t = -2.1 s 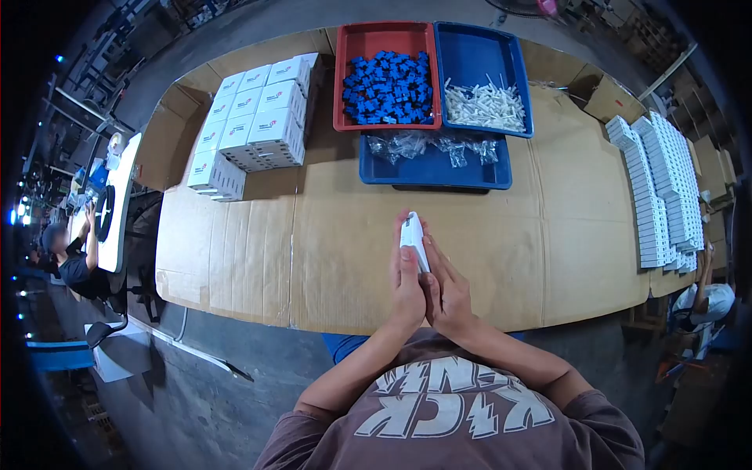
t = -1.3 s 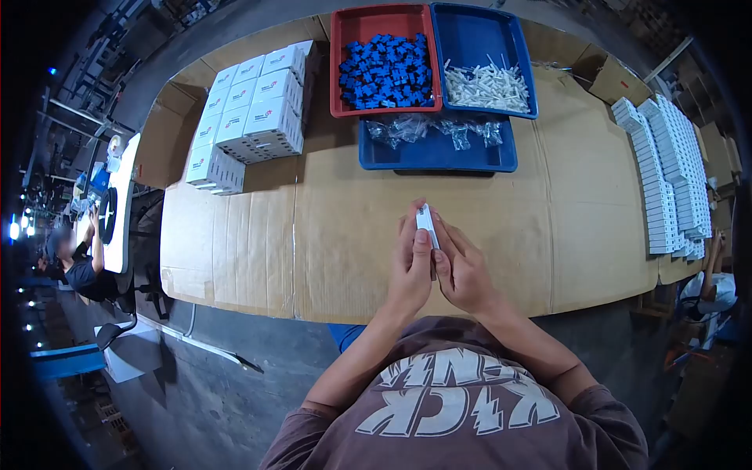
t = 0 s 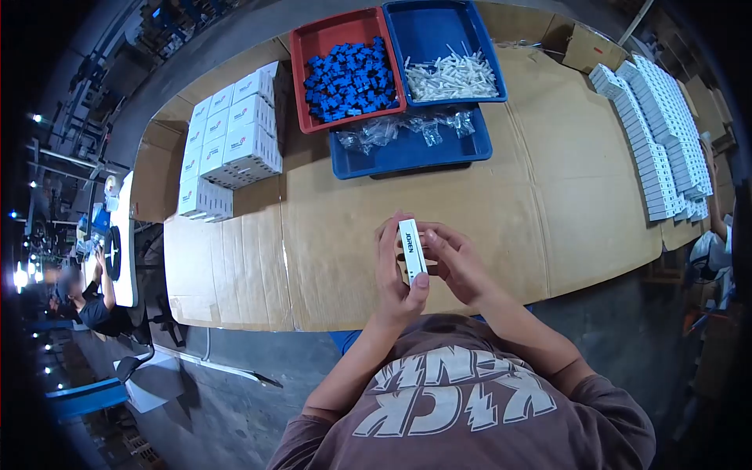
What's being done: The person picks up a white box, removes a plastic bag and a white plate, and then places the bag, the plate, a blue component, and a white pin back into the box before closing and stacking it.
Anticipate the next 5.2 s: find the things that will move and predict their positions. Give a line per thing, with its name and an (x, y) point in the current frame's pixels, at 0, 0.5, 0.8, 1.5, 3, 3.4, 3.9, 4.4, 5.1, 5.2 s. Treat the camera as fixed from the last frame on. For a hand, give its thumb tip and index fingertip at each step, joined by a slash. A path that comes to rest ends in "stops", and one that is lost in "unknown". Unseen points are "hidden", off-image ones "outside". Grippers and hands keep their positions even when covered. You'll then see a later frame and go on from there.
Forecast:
small white cardboard box: (411, 248) (413, 258) (412, 270) (404, 238) (389, 230) (384, 234) (400, 231) (386, 229) (381, 239) (374, 238)
left hand: (428, 275)/(397, 216) (436, 292)/(406, 225) (419, 298)/(404, 234) (372, 229)/(402, 208) (388, 233)/(411, 243) (376, 238)/(398, 234) (418, 260)/(369, 205) (371, 237)/(373, 206) (364, 253)/(370, 212) (357, 253)/(363, 210)
right hand: (428, 233)/(411, 229) (417, 264)/(406, 232) (424, 268)/(406, 241) (408, 275)/(403, 215) (411, 251)/(406, 228) (407, 255)/(400, 230) (412, 237)/(402, 224) (397, 261)/(397, 218) (399, 266)/(394, 227) (393, 266)/(388, 226)

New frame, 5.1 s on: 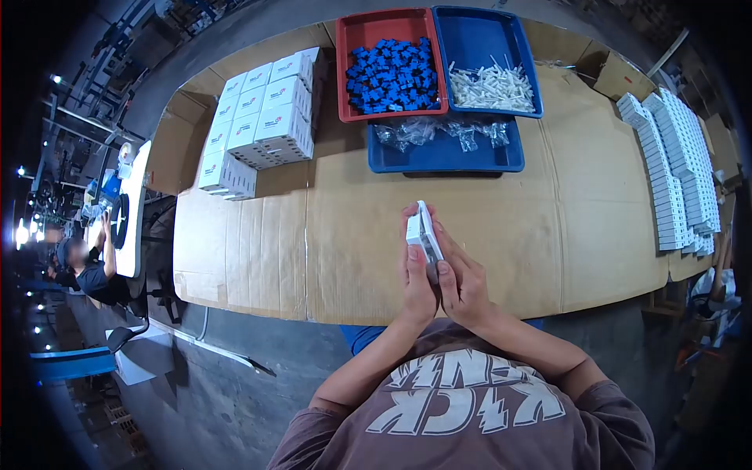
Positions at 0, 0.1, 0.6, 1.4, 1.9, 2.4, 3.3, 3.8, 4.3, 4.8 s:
small white cardboard box: (423, 235) (416, 233) (433, 243) (431, 241) (420, 244) (425, 238) (438, 250) (450, 224) (430, 218) (434, 222)
left hand: (409, 247)/(413, 207) (401, 246)/(405, 205) (418, 265)/(422, 206) (457, 262)/(421, 209) (440, 258)/(417, 215) (432, 266)/(407, 209) (417, 238)/(444, 230) (447, 247)/(431, 206) (426, 218)/(434, 206) (428, 220)/(451, 222)
right hand: (438, 264)/(436, 225) (432, 263)/(430, 224) (457, 233)/(434, 242) (438, 236)/(426, 222) (433, 242)/(419, 227) (445, 235)/(419, 235) (439, 287)/(440, 222) (472, 245)/(452, 196) (450, 249)/(446, 211) (457, 247)/(455, 220)

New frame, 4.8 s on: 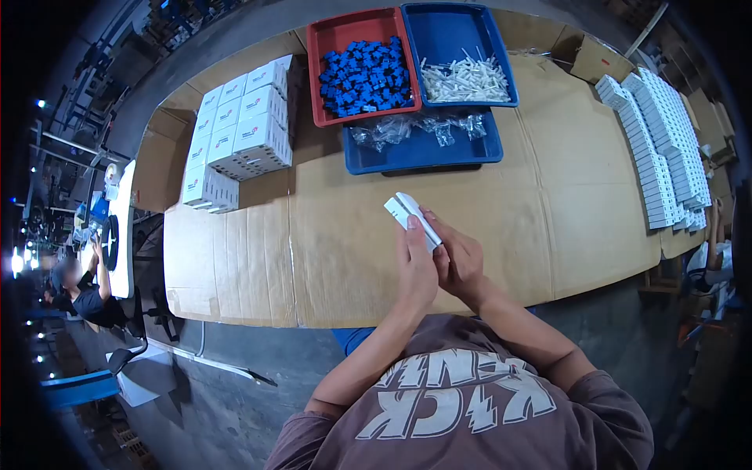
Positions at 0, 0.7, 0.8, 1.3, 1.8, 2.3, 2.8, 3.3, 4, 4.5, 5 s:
small white cardboard box: (411, 219) (419, 224) (421, 226) (404, 218) (408, 221) (411, 218) (409, 226) (422, 234) (419, 223) (443, 239) (453, 222)
left hand: (404, 217)/(429, 217) (431, 257)/(391, 197) (440, 260)/(396, 193) (403, 234)/(390, 188) (402, 235)/(395, 191) (424, 237)/(394, 190) (415, 233)/(396, 195) (416, 257)/(415, 206) (427, 252)/(386, 196) (421, 222)/(447, 214) (429, 221)/(454, 214)
right hand: (436, 242)/(432, 215) (435, 231)/(425, 214) (431, 237)/(424, 215) (421, 261)/(417, 217) (431, 252)/(422, 218) (438, 206)/(421, 198) (413, 232)/(413, 202) (428, 246)/(422, 214) (448, 236)/(429, 209) (440, 274)/(442, 210) (469, 251)/(454, 197)

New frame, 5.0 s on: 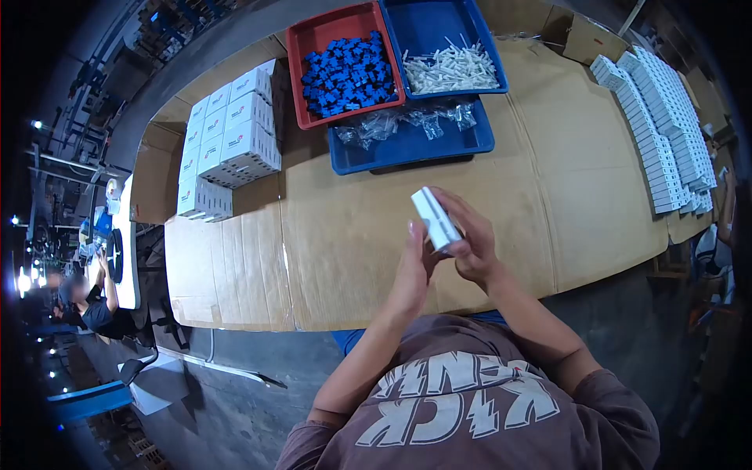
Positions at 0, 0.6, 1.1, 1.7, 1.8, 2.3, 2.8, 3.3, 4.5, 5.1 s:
small white cardboard box: (436, 219) (409, 219) (414, 220) (410, 218) (402, 222) (414, 222) (391, 223) (380, 232) (390, 242) (391, 254)
left hand: (410, 220)/(441, 210) (403, 220)/(401, 200) (419, 225)/(416, 209) (412, 224)/(411, 207) (409, 226)/(393, 202) (413, 233)/(393, 195) (371, 237)/(377, 195) (358, 249)/(369, 203) (397, 259)/(382, 210) (379, 273)/(381, 222)
right hand: (451, 249)/(436, 193) (433, 251)/(421, 211) (437, 242)/(431, 218) (434, 239)/(426, 215) (429, 242)/(417, 216) (425, 234)/(419, 207) (412, 257)/(405, 219) (405, 264)/(395, 226) (396, 237)/(400, 217) (405, 254)/(395, 226)

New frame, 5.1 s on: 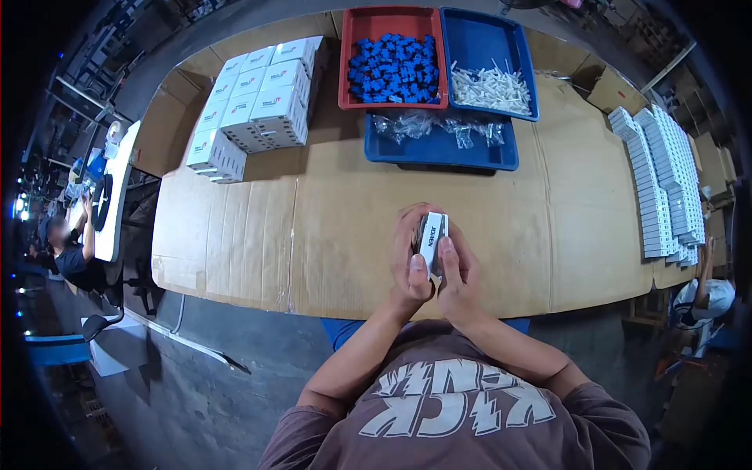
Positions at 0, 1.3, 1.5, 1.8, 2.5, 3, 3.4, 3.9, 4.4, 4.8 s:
small white cardboard box: (431, 241) (456, 237) (458, 227) (423, 228) (432, 225) (425, 229) (416, 224) (426, 222) (411, 217) (413, 220)
left hand: (424, 255)/(427, 208) (437, 231)/(457, 224) (468, 246)/(440, 205) (404, 219)/(413, 200) (431, 221)/(436, 217) (419, 224)/(432, 224) (420, 228)/(402, 195) (426, 227)/(402, 188) (397, 218)/(402, 184) (398, 238)/(408, 188)
right hand: (444, 243)/(434, 217) (472, 264)/(461, 213) (494, 238)/(457, 206) (446, 255)/(441, 215) (452, 248)/(446, 222) (450, 247)/(443, 226) (445, 245)/(433, 215) (434, 233)/(431, 208) (423, 252)/(425, 215) (426, 259)/(428, 222)

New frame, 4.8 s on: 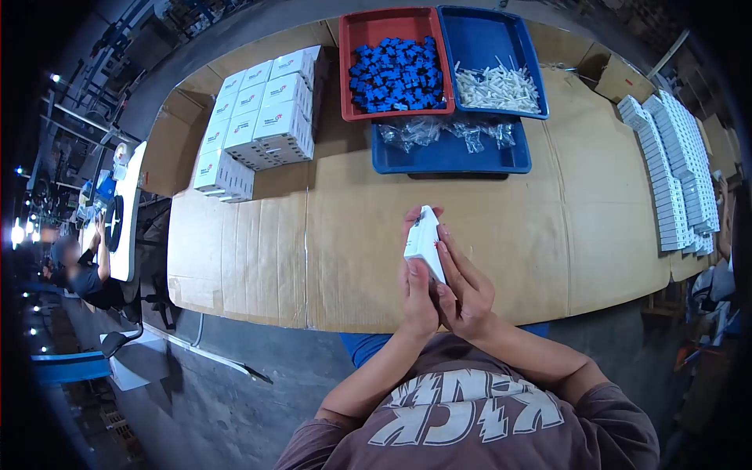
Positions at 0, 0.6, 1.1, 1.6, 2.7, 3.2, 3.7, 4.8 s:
small white cardboard box: (424, 241) (414, 237) (414, 244) (411, 256) (439, 253) (436, 235) (416, 243) (416, 246)
left hand: (409, 264)/(417, 206) (429, 255)/(388, 203) (435, 255)/(406, 211) (407, 273)/(401, 228) (411, 240)/(442, 229) (443, 250)/(414, 217) (395, 242)/(403, 221) (403, 239)/(413, 231)
right hand: (439, 279)/(440, 241) (447, 223)/(423, 231) (420, 245)/(414, 224) (426, 259)/(413, 240) (443, 296)/(435, 227) (478, 242)/(439, 210) (441, 272)/(432, 234) (441, 270)/(435, 237)

